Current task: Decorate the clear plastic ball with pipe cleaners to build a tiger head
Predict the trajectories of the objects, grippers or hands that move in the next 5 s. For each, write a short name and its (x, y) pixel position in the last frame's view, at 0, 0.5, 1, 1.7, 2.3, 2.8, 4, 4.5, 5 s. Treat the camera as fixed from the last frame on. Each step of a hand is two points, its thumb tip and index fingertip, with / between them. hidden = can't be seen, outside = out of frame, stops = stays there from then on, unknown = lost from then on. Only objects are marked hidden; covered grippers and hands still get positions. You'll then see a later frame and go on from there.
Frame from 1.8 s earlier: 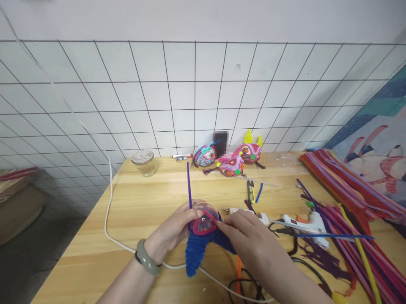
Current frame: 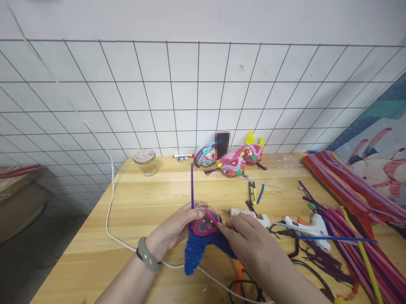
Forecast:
clear plastic ball decorated with pipe cleaners and blue ears: (205, 223) (205, 223) (205, 223) (205, 224) (206, 225) (205, 227) (196, 208) (206, 216) (196, 209)
left hand: (207, 215)/(211, 209) (207, 216)/(211, 210) (208, 217)/(213, 211) (208, 217)/(214, 211) (209, 214)/(213, 213) (211, 209)/(214, 214) (197, 196)/(202, 194) (207, 206)/(207, 196) (188, 195)/(197, 189)

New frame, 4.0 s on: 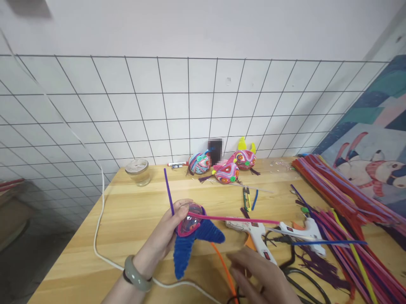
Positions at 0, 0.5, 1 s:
clear plastic ball decorated with pipe cleaners and blue ears: (190, 220) (199, 228) (190, 221)
left hand: (190, 207)/(195, 204) (201, 218)/(201, 206) (181, 206)/(190, 199)

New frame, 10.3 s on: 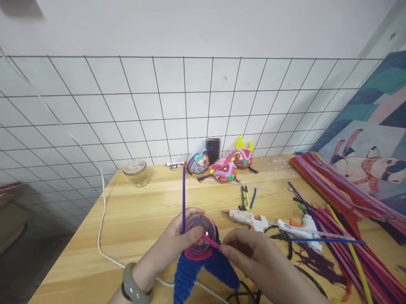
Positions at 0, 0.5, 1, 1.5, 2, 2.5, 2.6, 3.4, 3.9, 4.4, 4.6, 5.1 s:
clear plastic ball decorated with pipe cleaners and blue ears: (199, 236) (201, 237) (200, 237) (201, 237) (200, 238) (201, 239) (201, 238) (200, 239) (201, 237) (208, 234) (209, 235) (211, 239)
left hand: (203, 228)/(205, 216) (203, 226)/(208, 219) (203, 226)/(206, 216) (204, 227)/(208, 218) (199, 221)/(208, 219) (198, 218)/(210, 220) (198, 218)/(211, 222) (196, 216)/(207, 219) (187, 210)/(205, 215) (196, 259)/(206, 208) (194, 228)/(206, 210) (200, 223)/(201, 203)
right hand: (219, 247)/(223, 261) (216, 246)/(222, 258) (214, 244)/(225, 257) (211, 244)/(226, 255) (212, 242)/(226, 254) (212, 240)/(224, 252) (213, 238)/(225, 250) (214, 237)/(225, 250) (214, 234)/(223, 246) (222, 225)/(232, 230) (224, 227)/(232, 230) (225, 234)/(228, 229)

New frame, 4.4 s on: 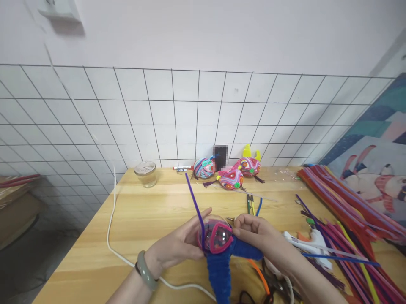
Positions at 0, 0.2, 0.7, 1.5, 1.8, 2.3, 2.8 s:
clear plastic ball decorated with pipe cleaners and blue ears: (216, 236) (216, 238) (218, 242) (216, 248) (217, 248) (216, 255) (213, 258)
left hand: (205, 259)/(214, 211) (203, 230)/(213, 213) (209, 225)/(208, 207) (217, 247)/(217, 217) (214, 247)/(219, 219) (224, 245)/(229, 240) (219, 253)/(221, 240)
right hand: (230, 229)/(239, 235) (232, 231)/(239, 235) (233, 238)/(236, 234) (228, 244)/(228, 238) (231, 244)/(229, 237) (225, 248)/(223, 241) (224, 251)/(218, 245)

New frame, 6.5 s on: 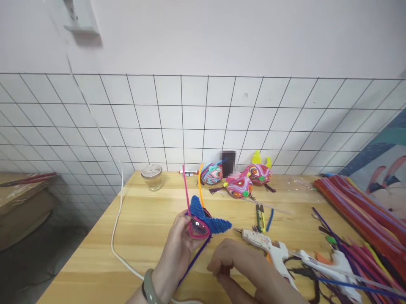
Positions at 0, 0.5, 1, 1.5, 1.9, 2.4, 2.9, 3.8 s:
clear plastic ball decorated with pipe cleaners and blue ears: (199, 225) (197, 224) (197, 223) (196, 222) (195, 221) (195, 221) (195, 221) (206, 230)
left hand: (192, 215)/(196, 212) (190, 214)/(194, 212) (189, 214)/(193, 213) (189, 214)/(193, 214) (189, 213)/(192, 214) (189, 213)/(191, 214) (189, 213)/(191, 214) (199, 221)/(198, 216)

